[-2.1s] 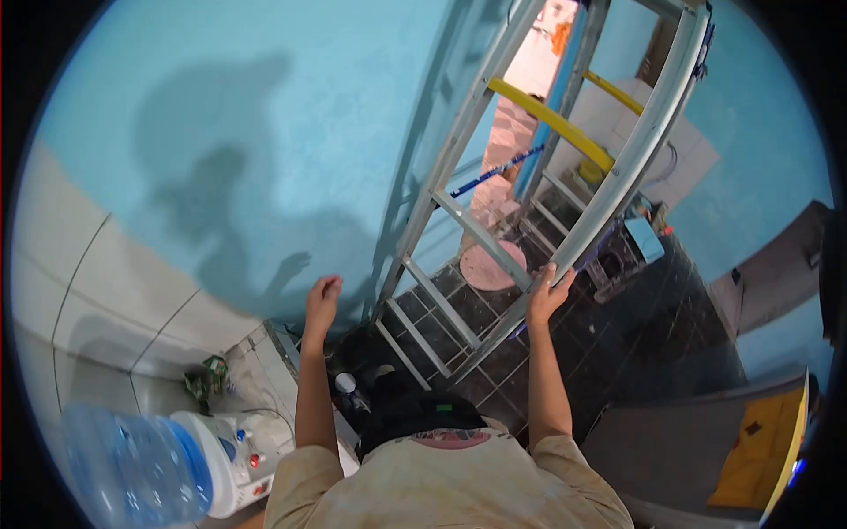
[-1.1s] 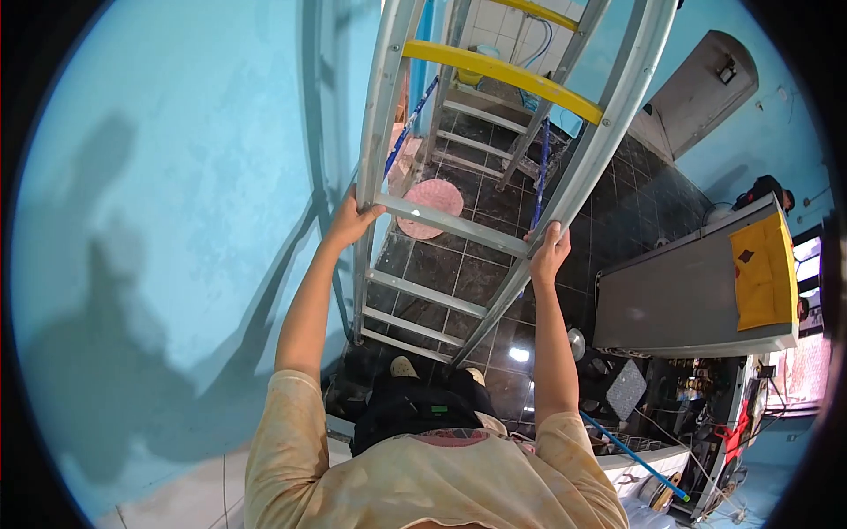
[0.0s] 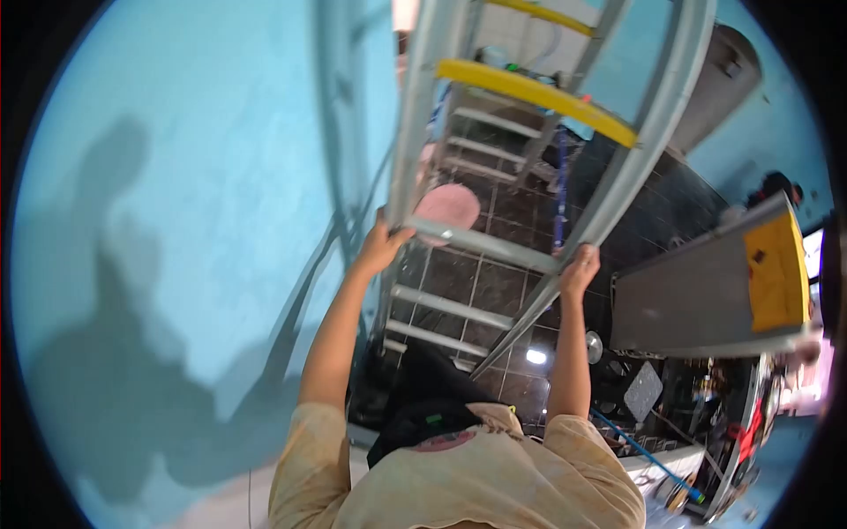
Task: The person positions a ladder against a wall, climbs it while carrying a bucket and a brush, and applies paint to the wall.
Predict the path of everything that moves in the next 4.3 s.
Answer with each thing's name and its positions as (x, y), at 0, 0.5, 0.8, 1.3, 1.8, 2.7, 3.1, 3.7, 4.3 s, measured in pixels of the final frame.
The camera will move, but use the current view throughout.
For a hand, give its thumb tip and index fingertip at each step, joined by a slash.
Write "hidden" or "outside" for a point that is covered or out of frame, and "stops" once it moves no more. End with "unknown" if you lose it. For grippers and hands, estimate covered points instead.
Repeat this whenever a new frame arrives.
left hand: (412, 231)/(394, 206) (411, 229)/(390, 207) (410, 230)/(391, 206) (403, 234)/(384, 209) (282, 188)/(287, 187) (299, 205)/(302, 204) (300, 206)/(301, 204) (297, 201)/(294, 205) (299, 198)/(295, 197)
right hand: (587, 245)/(576, 244) (590, 246)/(575, 243) (587, 248)/(576, 238) (587, 249)/(576, 241) (650, 186)/(643, 169) (628, 151)/(637, 152) unknown

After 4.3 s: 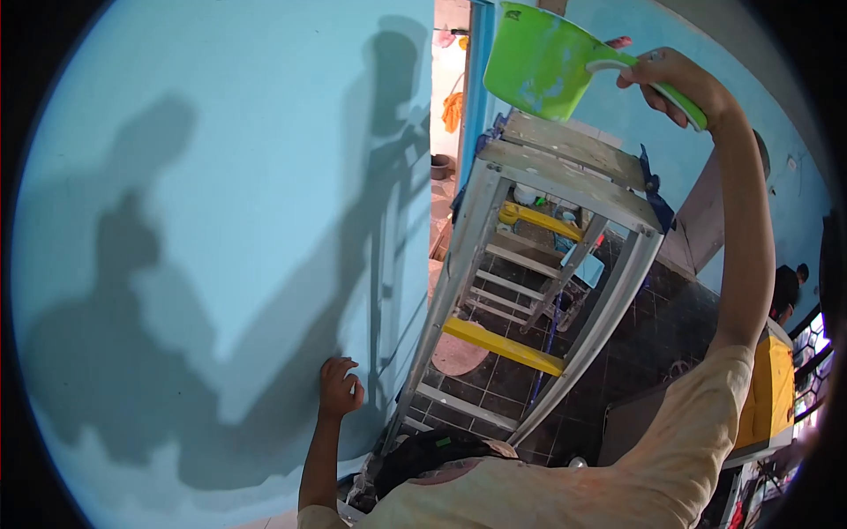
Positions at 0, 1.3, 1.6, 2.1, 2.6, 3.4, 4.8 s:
green plastic dipper with handle: (543, 63) (575, 147) stops
paintbrush with red-tipped handle: (615, 44) hidden hidden hidden hidden (611, 146) (611, 146)
left hand: (357, 381)/(355, 381) (474, 275)/(468, 259) (467, 276)/(462, 260) (471, 274)/(463, 262) (471, 275)/(466, 263) (460, 291)/(455, 293) unknown
right hand: (631, 70)/(627, 84) (636, 231)/(643, 242) (640, 238)/(636, 248) (651, 242)/(632, 251) (647, 239)/(634, 249) (646, 240)/(637, 255) unknown

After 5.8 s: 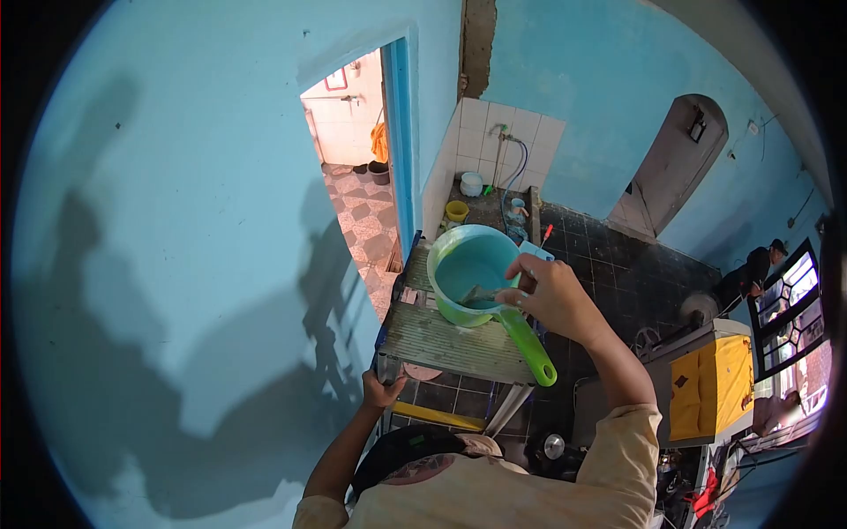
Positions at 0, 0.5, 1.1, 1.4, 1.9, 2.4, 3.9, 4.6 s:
paintbrush with red-tipped handle: (490, 294) (478, 260) (487, 252) (482, 263) (474, 269) (476, 262) (491, 247) (476, 259)
left hand: (404, 378)/(395, 372) (404, 378)/(397, 371) (405, 379)/(397, 371) (395, 378)/(364, 343) (469, 323)/(408, 212) (472, 318)/(404, 216) stops
right hand: (503, 295)/(518, 282) (473, 254)/(474, 242) (501, 238)/(490, 233) (509, 272)/(489, 263) (506, 304)/(481, 294) (495, 296)/(473, 280) (507, 216)/(505, 218) (479, 233)/(479, 231)

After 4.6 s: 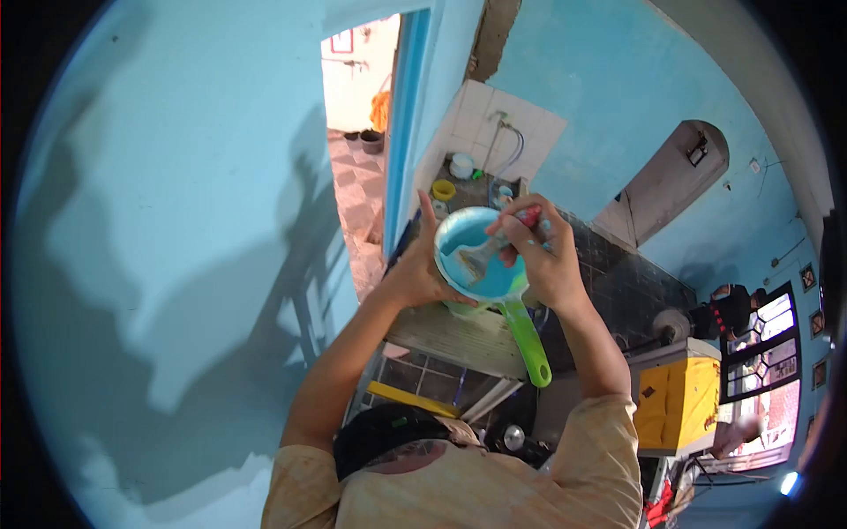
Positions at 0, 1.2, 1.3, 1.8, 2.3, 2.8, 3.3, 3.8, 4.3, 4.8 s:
paintbrush with red-tipped handle: (491, 246) outside outside (531, 245) (520, 273) stops
left hand: (478, 304)/(415, 191) (392, 307)/(377, 285) (393, 307)/(378, 288) (391, 306)/(383, 295) (392, 305)/(387, 288) (392, 308)/(383, 285) (386, 315)/(384, 281) stops
right hand: (508, 222)/(506, 218) outside/(690, 3) (700, 14)/(689, 15) (571, 220)/(568, 218) (608, 276)/(592, 269) (551, 362)/(542, 346) (552, 371)/(550, 355) (556, 374)/(558, 362) stops

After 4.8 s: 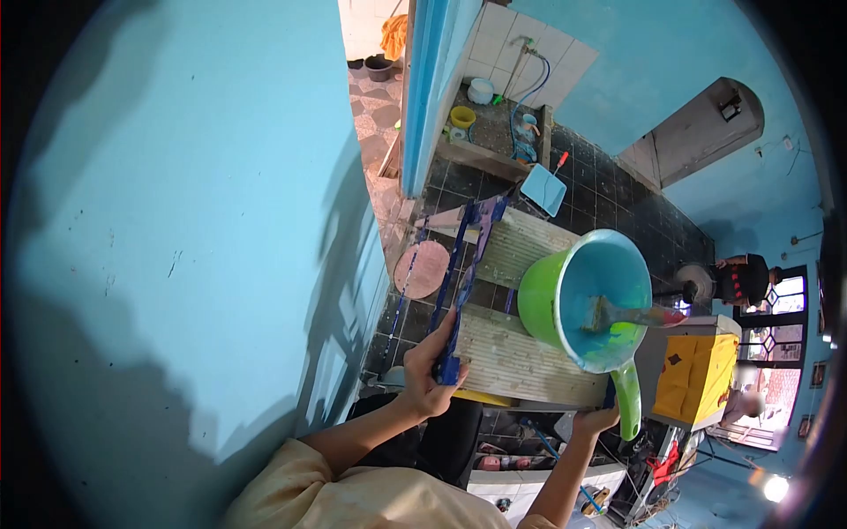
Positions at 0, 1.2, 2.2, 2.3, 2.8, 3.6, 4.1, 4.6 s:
paintbrush with red-tipped handle: (631, 316) (631, 316) (631, 316) (631, 316) (631, 316) (631, 316) (578, 293) (631, 292)
left hand: (465, 364)/(448, 308) (473, 329)/(462, 284) (459, 327)/(458, 289) (458, 325)/(457, 286) (494, 292)/(484, 286) (465, 302)/(460, 294) stops
right hand: (625, 391)/(623, 372) (619, 332)/(621, 313) (612, 333)/(618, 317) (613, 332)/(611, 321) (606, 330)/(612, 317) (611, 337)/(634, 269) (590, 298)/(601, 276) (686, 274)/(680, 279)

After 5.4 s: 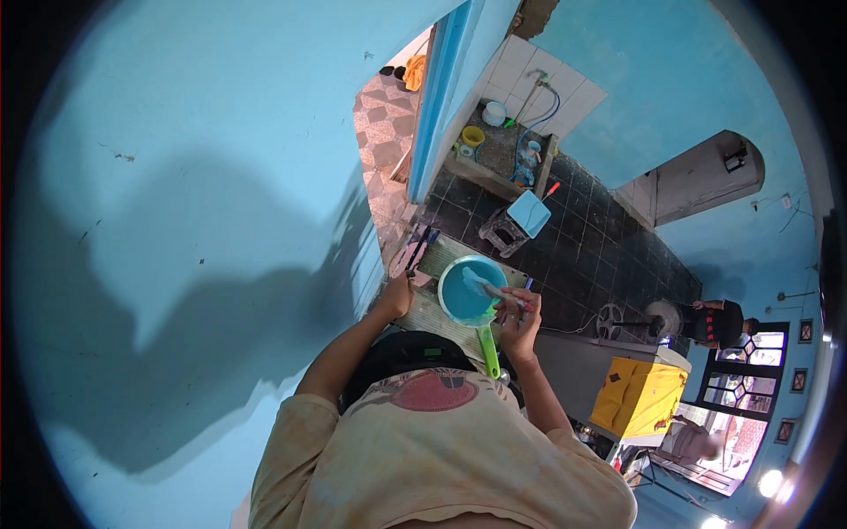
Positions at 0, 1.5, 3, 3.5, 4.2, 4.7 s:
paintbrush with red-tipped handle: (492, 290) (500, 309) hidden hidden (496, 292) (487, 291)
right hand: (510, 299)/(514, 295) (541, 293)/(533, 296) unknown

